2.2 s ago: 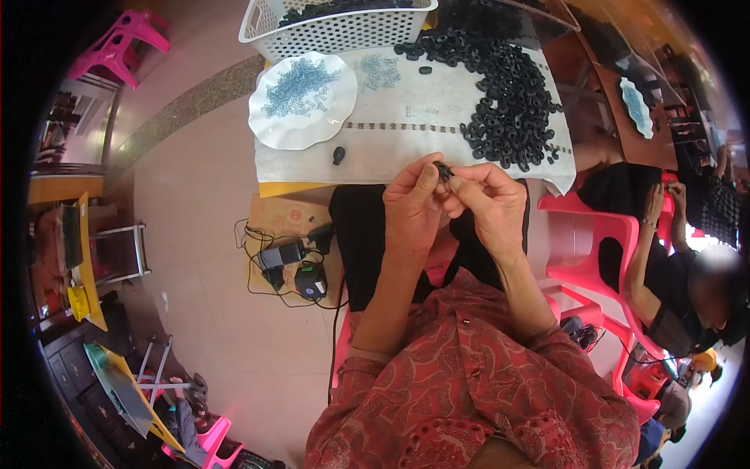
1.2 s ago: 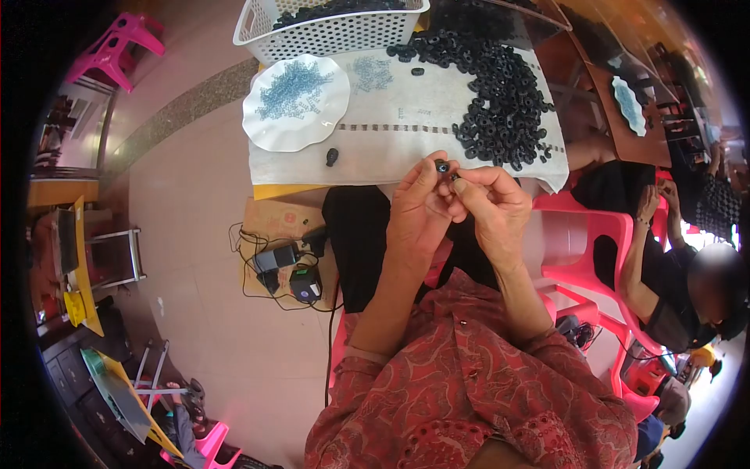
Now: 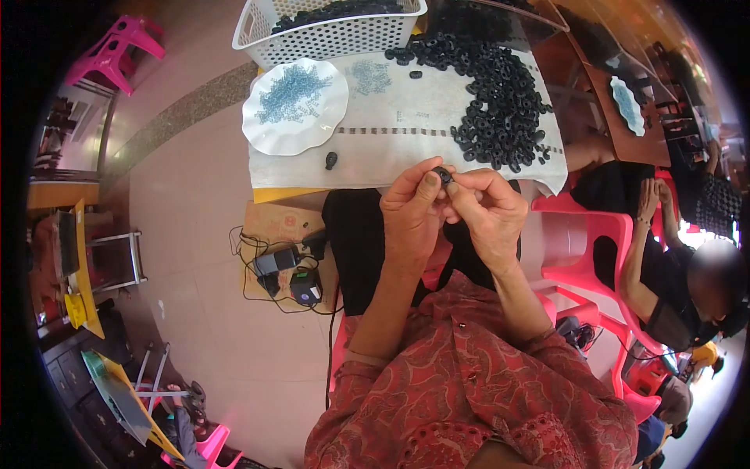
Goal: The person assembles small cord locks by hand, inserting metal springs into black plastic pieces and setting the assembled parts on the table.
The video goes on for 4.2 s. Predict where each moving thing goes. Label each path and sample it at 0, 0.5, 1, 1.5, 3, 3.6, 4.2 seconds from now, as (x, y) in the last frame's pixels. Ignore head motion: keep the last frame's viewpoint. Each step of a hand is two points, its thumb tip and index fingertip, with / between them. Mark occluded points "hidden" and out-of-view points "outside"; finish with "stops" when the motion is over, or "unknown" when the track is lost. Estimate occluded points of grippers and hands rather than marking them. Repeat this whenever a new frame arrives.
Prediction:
right hand: (456, 185)/(455, 180) (456, 187)/(454, 181) (455, 188)/(450, 178) (456, 185)/(452, 179) (449, 193)/(449, 182) (443, 196)/(449, 188) (439, 195)/(445, 188)

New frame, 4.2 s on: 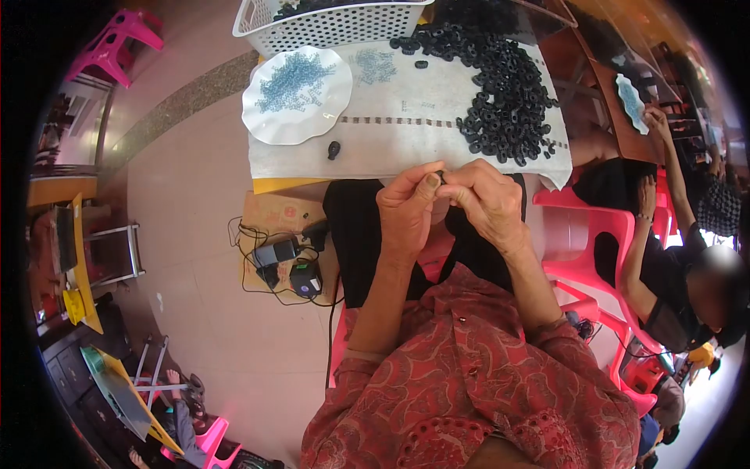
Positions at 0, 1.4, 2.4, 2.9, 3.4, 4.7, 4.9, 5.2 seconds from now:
black plastic cord lock: (441, 177) (438, 176) (439, 177) (393, 161) hidden (362, 150) stops
left hand: (431, 180)/(437, 164) (421, 172)/(432, 163) (432, 176)/(437, 166) (386, 159)/(385, 152) (394, 126)/(391, 120) (464, 154)/(472, 148) (462, 136)/(471, 128) (470, 133)/(477, 125)
right hand: (445, 187)/(451, 180) (447, 188)/(447, 180) (454, 181)/(450, 186) (447, 178)/(442, 182) (456, 183)/(449, 176) (485, 164)/(481, 167) stops

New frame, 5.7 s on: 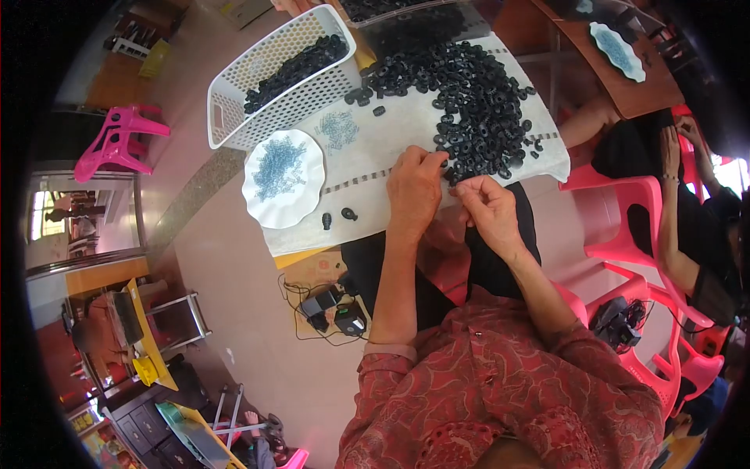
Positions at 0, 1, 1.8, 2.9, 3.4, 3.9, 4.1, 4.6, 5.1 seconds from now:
black plastic cord lock: hidden hidden (432, 184) (414, 204) (422, 208) (417, 215) (403, 214) (396, 209) (388, 210)
left hand: (438, 169)/(444, 157) (439, 167)/(442, 155) (426, 194)/(426, 172) (404, 205)/(408, 197) (410, 209)/(414, 194) (410, 216)/(414, 202) (393, 213)/(397, 200) (384, 212)/(388, 200) (376, 213)/(380, 198)
right hand: (462, 189)/(459, 192) (456, 185)/(453, 187) (455, 187)/(450, 184) (441, 213)/(438, 211) (436, 213)/(434, 213) (428, 215)/(432, 215) (417, 214)/(418, 215) (431, 154)/(432, 150) (407, 144)/(407, 138)

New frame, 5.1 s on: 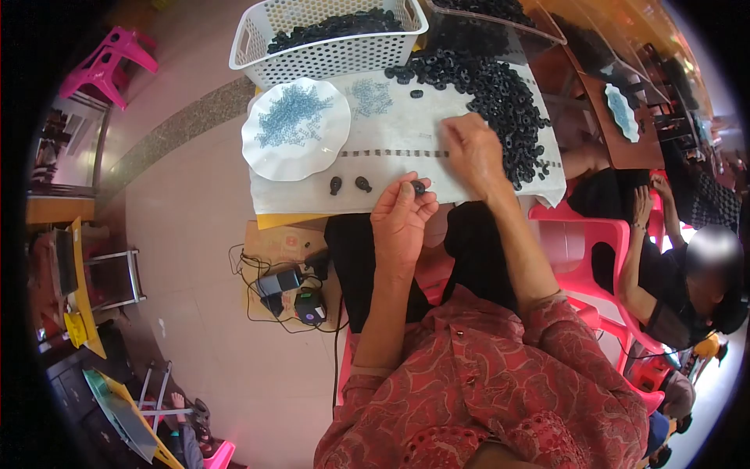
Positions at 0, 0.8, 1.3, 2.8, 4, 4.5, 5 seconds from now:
black plastic cord lock: (417, 188) (424, 186) (423, 187) (446, 195) (450, 200) stops
left hand: (404, 187)/(410, 174) (416, 188)/(419, 173) (416, 189)/(419, 174) (430, 195)/(439, 180) (441, 202)/(442, 184) (443, 202)/(444, 185) (448, 203)/(448, 186)
right hand: (448, 131)/(448, 126) (488, 140)/(488, 131) (463, 133)/(461, 126) (465, 205)/(460, 201) stops

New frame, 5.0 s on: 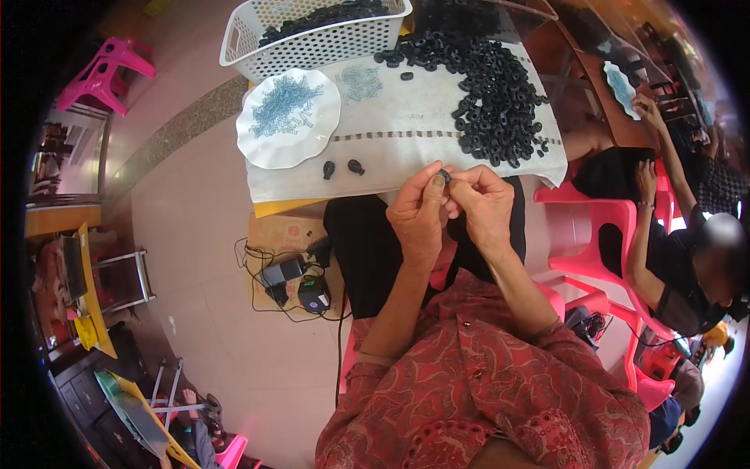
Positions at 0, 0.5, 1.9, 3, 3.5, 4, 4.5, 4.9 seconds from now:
black plastic cord lock: (444, 177) (437, 176) (433, 181) (435, 180) (338, 175) stops
left hand: (439, 180)/(438, 163) (427, 175)/(428, 160) (419, 182)/(425, 164) (423, 178)/(432, 165) (348, 172)/(337, 169) (379, 159)/(372, 154) (417, 116)/(417, 112) (434, 130)/(433, 124)
right hand: (452, 180)/(451, 182) (447, 183)/(444, 183) (440, 193)/(446, 191) (439, 192)/(442, 177) (474, 186)/(469, 183) (494, 187)/(492, 182) (497, 192)/(499, 186) (496, 176)/(495, 171)

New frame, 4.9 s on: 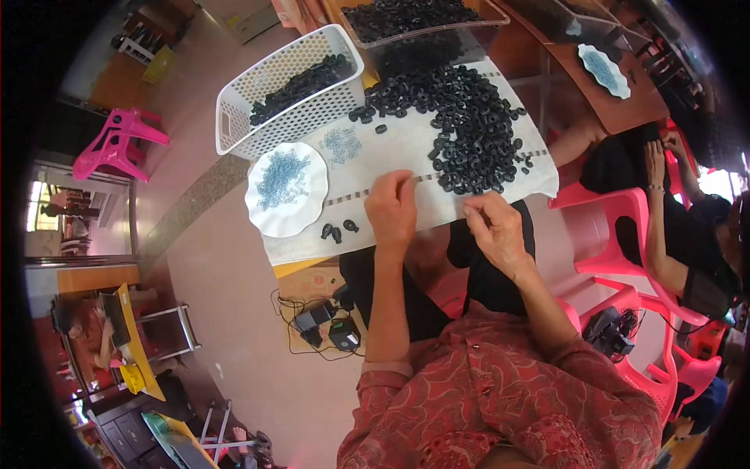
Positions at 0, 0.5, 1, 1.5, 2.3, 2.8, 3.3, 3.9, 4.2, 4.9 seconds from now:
black plastic cord lock: hidden hidden (411, 164) (414, 167) (391, 207) (402, 202) (420, 209) (425, 216) (426, 221) (434, 226)
small metal spring: hidden (417, 209) (414, 209) (408, 210) (391, 221) (388, 225) (414, 225) hidden hidden hidden
left hand: (407, 180)/(405, 175) (416, 212)/(414, 204) (412, 211)/(410, 201) (407, 210)/(406, 200) (387, 222)/(387, 212) (379, 225)/(380, 217) (405, 224)/(406, 214) (414, 226)/(414, 215) (418, 231)/(416, 221) (429, 240)/(425, 227)
right hand: (472, 211)/(470, 207) (434, 157)/(436, 148) (433, 194)/(428, 187) (427, 170)/(419, 160) (412, 193)/(407, 185) (406, 208)/(399, 196) (432, 208)/(423, 202) (438, 217)/(432, 209) (436, 223)/(431, 215) (443, 227)/(438, 221)

